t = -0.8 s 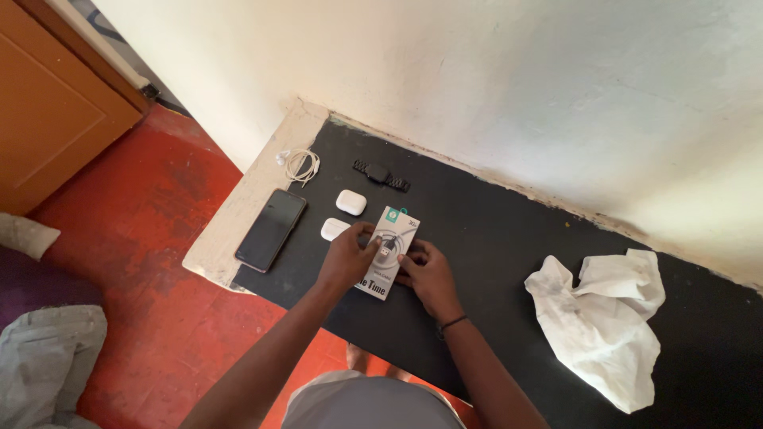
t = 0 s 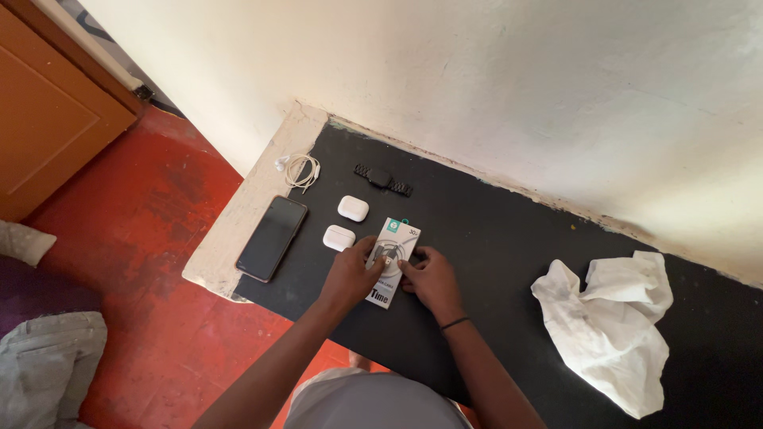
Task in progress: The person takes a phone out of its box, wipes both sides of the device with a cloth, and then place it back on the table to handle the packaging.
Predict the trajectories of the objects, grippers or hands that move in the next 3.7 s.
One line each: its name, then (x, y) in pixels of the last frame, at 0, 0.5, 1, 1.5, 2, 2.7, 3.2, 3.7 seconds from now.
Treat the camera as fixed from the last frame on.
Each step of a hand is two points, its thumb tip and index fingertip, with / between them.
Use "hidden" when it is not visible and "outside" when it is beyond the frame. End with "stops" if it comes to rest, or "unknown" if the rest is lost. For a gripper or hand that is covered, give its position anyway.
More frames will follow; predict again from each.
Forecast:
left hand: (385, 258)/(374, 236) (386, 265)/(377, 244) (390, 304)/(380, 266) (376, 304)/(367, 268) (349, 311)/(344, 272) (317, 311)/(316, 268) (282, 313)/(274, 262) (270, 327)/(263, 277)
right hand: (400, 261)/(416, 252) (416, 264)/(423, 257) (416, 306)/(435, 265) (416, 310)/(434, 277) (399, 314)/(422, 284) (392, 337)/(425, 306) outside unknown

